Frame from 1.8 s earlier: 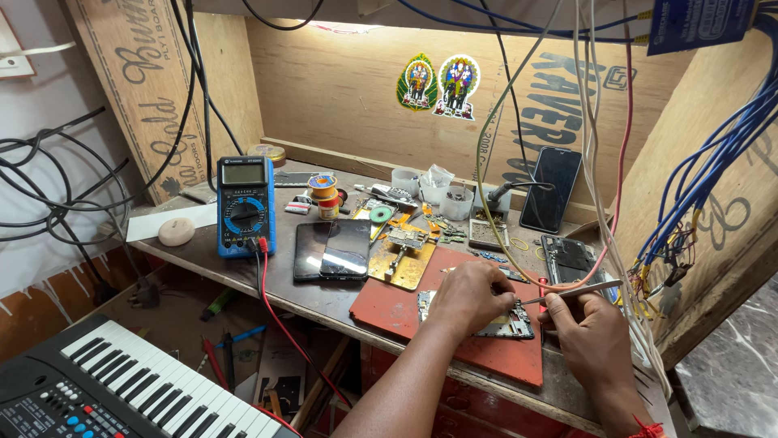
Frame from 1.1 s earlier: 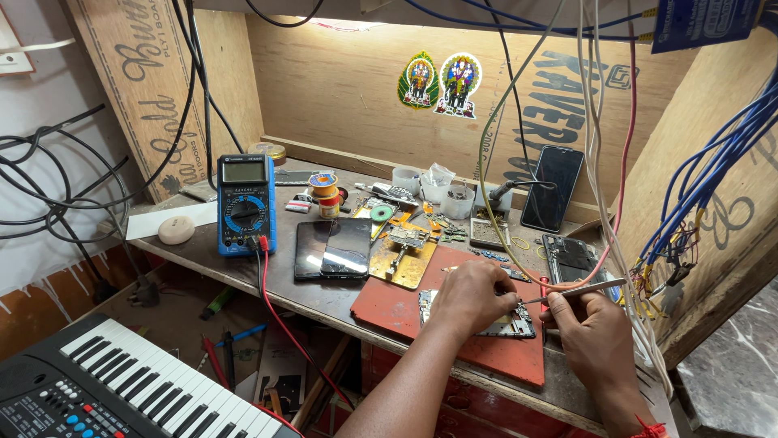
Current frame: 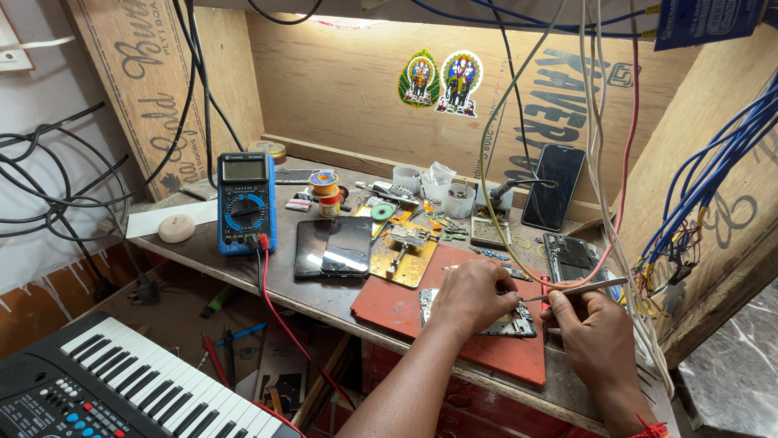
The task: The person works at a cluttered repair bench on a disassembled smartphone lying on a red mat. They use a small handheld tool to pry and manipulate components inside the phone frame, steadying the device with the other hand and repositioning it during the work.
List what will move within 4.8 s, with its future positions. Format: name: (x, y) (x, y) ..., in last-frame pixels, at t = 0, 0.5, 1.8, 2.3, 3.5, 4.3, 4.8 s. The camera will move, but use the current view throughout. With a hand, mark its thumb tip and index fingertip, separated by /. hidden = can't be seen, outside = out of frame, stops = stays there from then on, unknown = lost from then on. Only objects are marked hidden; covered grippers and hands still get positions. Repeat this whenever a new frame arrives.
metal tweezers: (574, 291) (573, 291) (574, 291) (574, 290) (543, 302) (543, 301) (562, 295)
right hand: (554, 295)/(550, 295) (552, 294)/(546, 295) (554, 294)/(547, 298) (554, 292)/(549, 291) (547, 301)/(534, 291) (547, 299)/(532, 291) (565, 298)/(549, 285)

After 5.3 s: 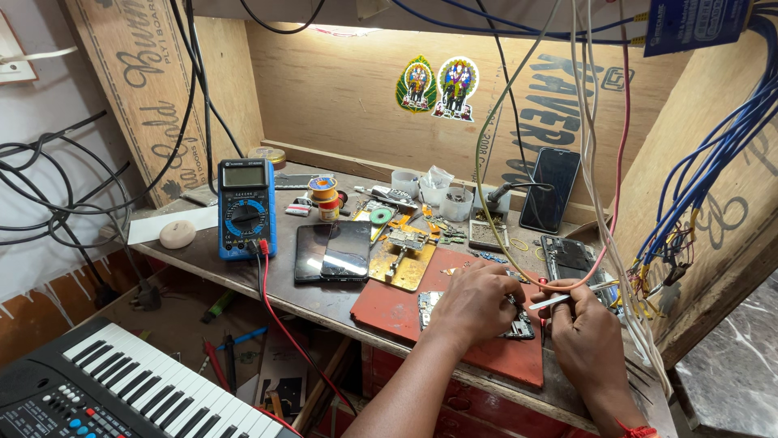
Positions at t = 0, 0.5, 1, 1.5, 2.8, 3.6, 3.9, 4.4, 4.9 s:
right hand: (564, 299)/(548, 287) (560, 299)/(548, 287) (559, 299)/(548, 288) (555, 297)/(547, 288) (561, 289)/(551, 299) (566, 289)/(563, 301) (554, 290)/(550, 302) (547, 294)/(544, 306) (544, 294)/(541, 309)

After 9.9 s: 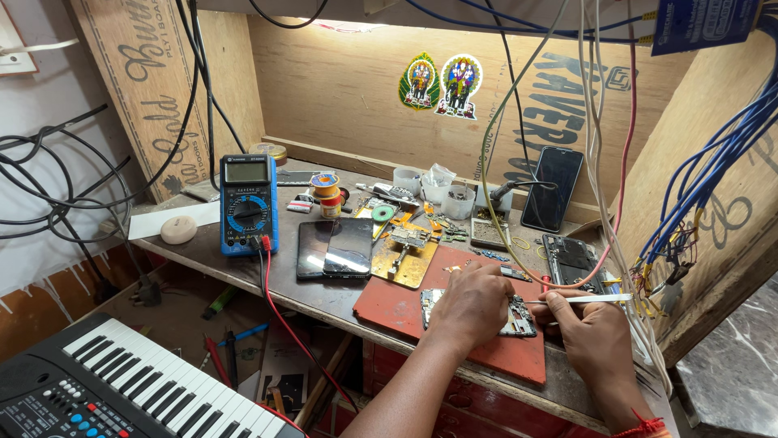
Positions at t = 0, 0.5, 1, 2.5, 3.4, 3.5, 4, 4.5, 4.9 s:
right hand: (552, 295)/(541, 301) (547, 293)/(538, 308) (546, 292)/(535, 301) (552, 291)/(546, 292) (556, 290)/(547, 292) (559, 290)/(550, 290) stops

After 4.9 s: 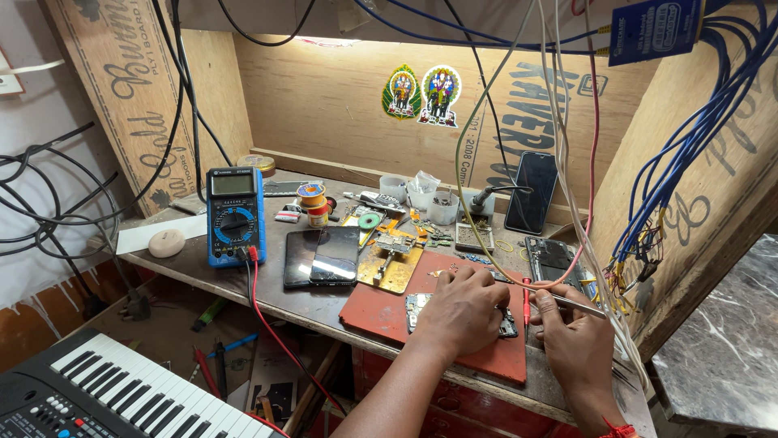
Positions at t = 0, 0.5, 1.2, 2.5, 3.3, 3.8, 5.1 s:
left hand: (496, 312)/(499, 306) (499, 310)/(499, 303) (490, 305)/(498, 283) (481, 296)/(490, 275) (492, 301)/(504, 282) (485, 305)/(489, 278) (474, 284)/(494, 244)

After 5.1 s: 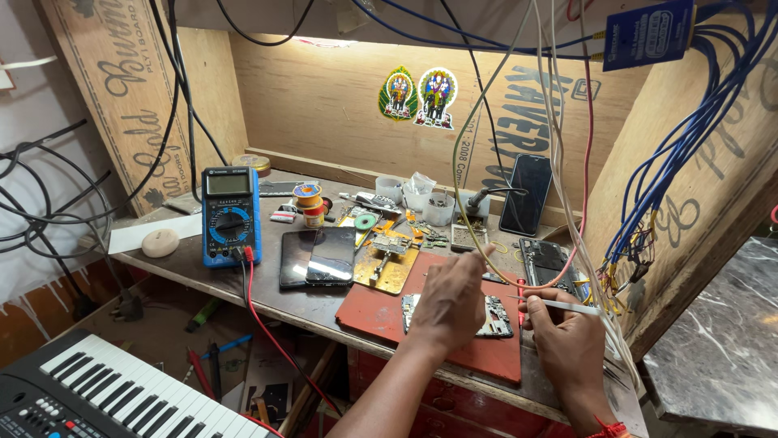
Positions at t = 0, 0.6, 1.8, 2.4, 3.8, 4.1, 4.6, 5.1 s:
metal tweezers: (553, 304) (545, 303) (546, 310) (554, 318) (528, 322) (532, 319) (525, 326) (528, 340)
left hand: (469, 285)/(489, 245) (399, 271)/(398, 258) (445, 334)/(409, 308) (439, 334)/(414, 299) (436, 324)/(412, 298) (435, 324)/(412, 298) (435, 321)/(412, 298) (433, 316)/(411, 295)
right hand: (533, 297)/(526, 296) (524, 297)/(520, 293) (526, 306)/(523, 298) (539, 301)/(532, 292) (516, 319)/(522, 301) (523, 314)/(520, 298) (505, 317)/(511, 310) (531, 367)/(519, 324)

